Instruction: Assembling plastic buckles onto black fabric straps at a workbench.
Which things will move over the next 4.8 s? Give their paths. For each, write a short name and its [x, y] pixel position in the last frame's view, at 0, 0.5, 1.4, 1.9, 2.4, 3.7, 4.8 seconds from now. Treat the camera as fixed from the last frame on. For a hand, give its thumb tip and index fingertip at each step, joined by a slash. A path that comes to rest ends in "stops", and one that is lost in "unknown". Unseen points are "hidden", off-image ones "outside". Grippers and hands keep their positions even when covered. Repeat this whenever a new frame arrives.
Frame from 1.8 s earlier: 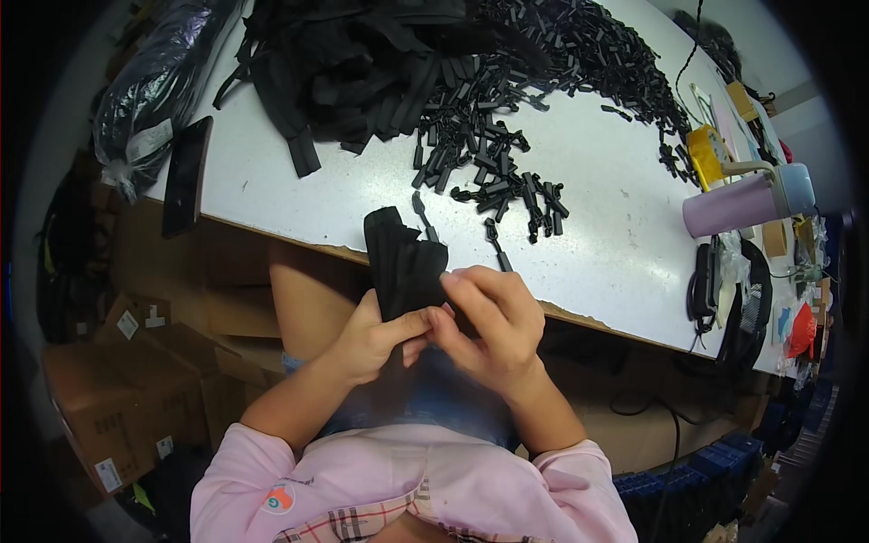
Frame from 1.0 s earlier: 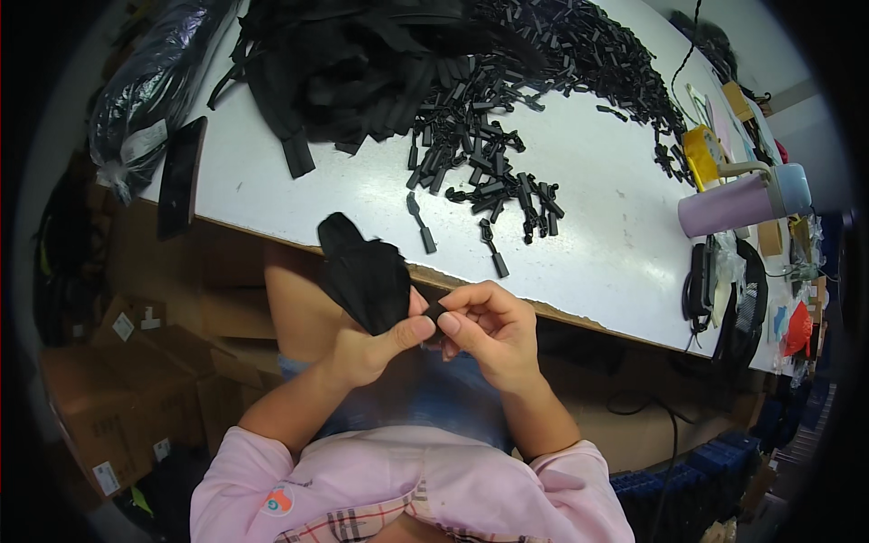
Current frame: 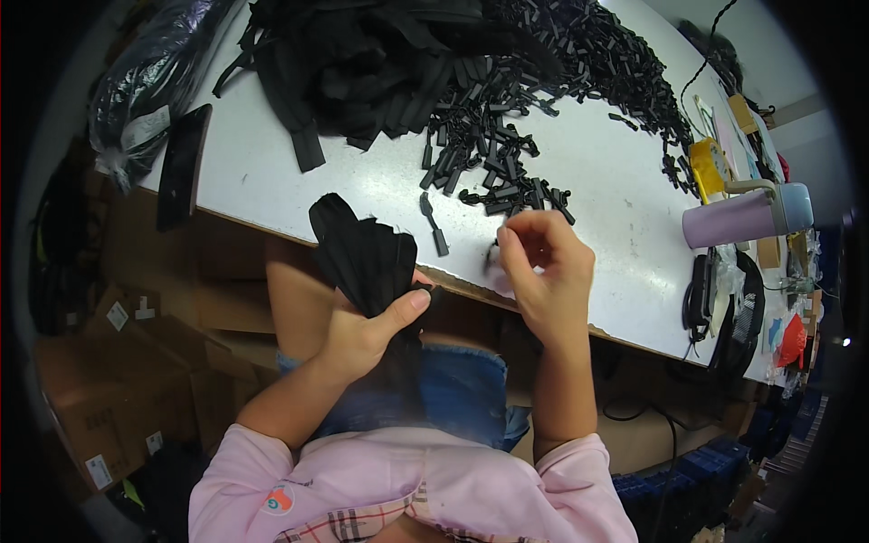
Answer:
bundle of black fabric straps: [372, 271] [388, 287] [371, 280] [373, 283] [372, 268] [345, 294] [317, 246]
black plastic buckle piece: [497, 255] [455, 278] hidden hidden hidden hidden hidden
left hand: [422, 295]/[423, 285] [443, 302]/[440, 293] [439, 321]/[438, 292] [433, 305]/[440, 282] [429, 299]/[429, 293] [412, 312]/[409, 294] [365, 255]/[366, 248]
right hand: [501, 240]/[510, 236] [455, 301]/[462, 294] [454, 314]/[455, 314] [444, 308]/[450, 306] [440, 298]/[444, 290] [436, 324]/[426, 327] [460, 353]/[460, 340]

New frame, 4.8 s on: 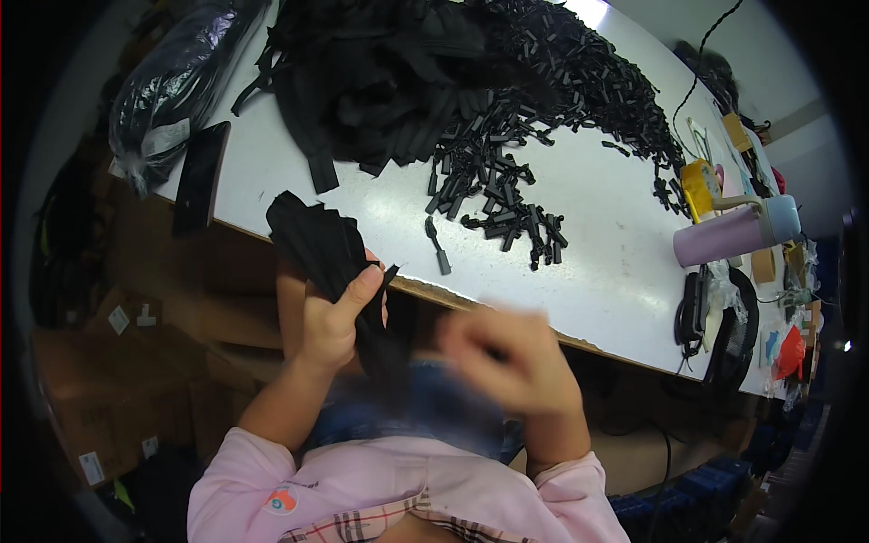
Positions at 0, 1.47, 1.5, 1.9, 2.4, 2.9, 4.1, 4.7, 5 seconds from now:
bundle of black fabric straps: [333, 261] [381, 291] [380, 292] [373, 295] [381, 289] [379, 295] [405, 284] stops
left hand: [376, 271]/[377, 265] [436, 313]/[435, 295] [435, 314]/[434, 295] [433, 315]/[431, 291] [434, 314]/[438, 294] [438, 314]/[440, 293] [440, 337]/[431, 314] [434, 335]/[435, 319] [437, 312]/[436, 316]
right hand: [462, 359]/[462, 349] [452, 312]/[460, 305] [452, 312]/[459, 305] [449, 312]/[448, 305] [449, 311]/[451, 314] [445, 321]/[444, 319] [433, 318]/[443, 315] [440, 323]/[438, 300] [453, 367]/[450, 357]

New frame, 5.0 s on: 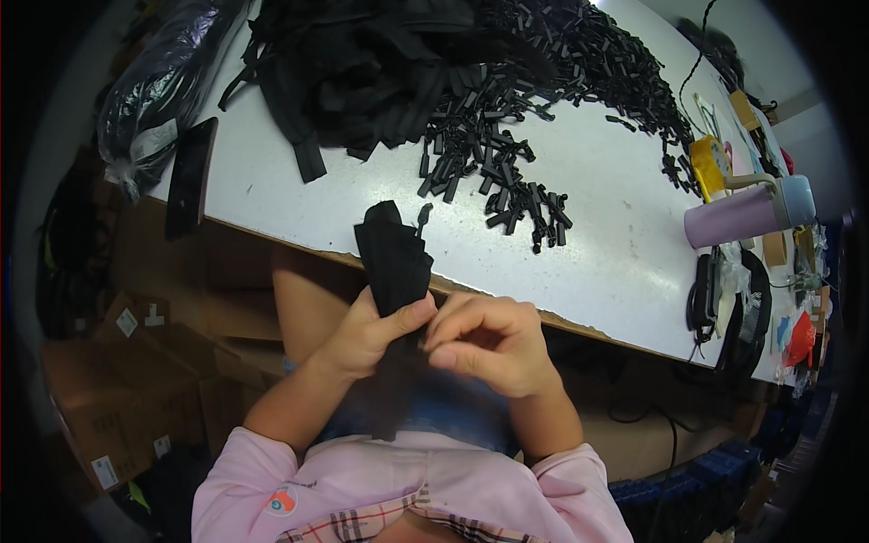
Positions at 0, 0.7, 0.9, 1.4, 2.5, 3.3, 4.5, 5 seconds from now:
bundle of black fabric straps: [396, 271] [367, 260] [325, 257] [319, 250] [376, 269] [419, 280] [393, 271] [404, 287]
black plastic buckle piece: hidden hidden hidden hidden hidden hidden [504, 238] [462, 292]
left hand: [430, 302]/[431, 306] [397, 275]/[408, 268] [338, 225]/[356, 198] [351, 269]/[372, 263] [414, 289]/[433, 305] [448, 334]/[454, 322] [442, 305]/[443, 294] [450, 318]/[450, 297]
right hand: [444, 362]/[441, 352] [445, 326]/[464, 274] [455, 321]/[421, 295] [443, 315]/[465, 281] [564, 539]/[463, 504] [457, 320]/[460, 289] [511, 265]/[525, 257] [468, 313]/[468, 299]

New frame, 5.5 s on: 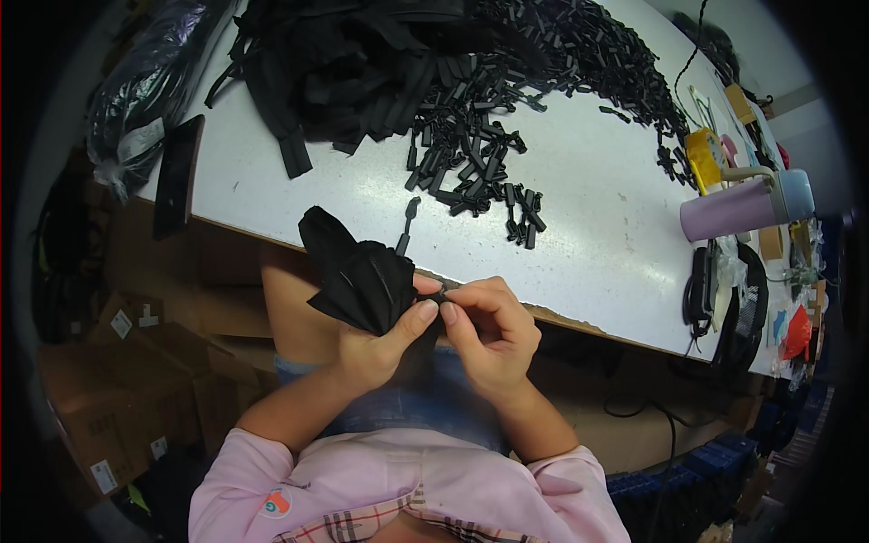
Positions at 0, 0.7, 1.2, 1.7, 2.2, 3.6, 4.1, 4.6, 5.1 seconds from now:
bundle of black fabric straps: [365, 285] [370, 270] [371, 268] [371, 267] [377, 285] [347, 268] [348, 265] [347, 252] [381, 254]
left hand: [431, 307]/[429, 281] [422, 312]/[431, 295] [423, 304]/[428, 285] [429, 308]/[435, 291] [430, 316]/[440, 288] [404, 304]/[400, 282] [401, 292]/[403, 282] [398, 276]/[398, 266] [426, 287]/[426, 281]
right hand: [446, 307]/[453, 296] [447, 316]/[446, 315] [442, 314]/[443, 303] [444, 309]/[448, 312] [441, 317]/[443, 319] [420, 309]/[417, 307] [468, 252]/[473, 232] [530, 208]/[536, 209] [530, 223]/[534, 220]

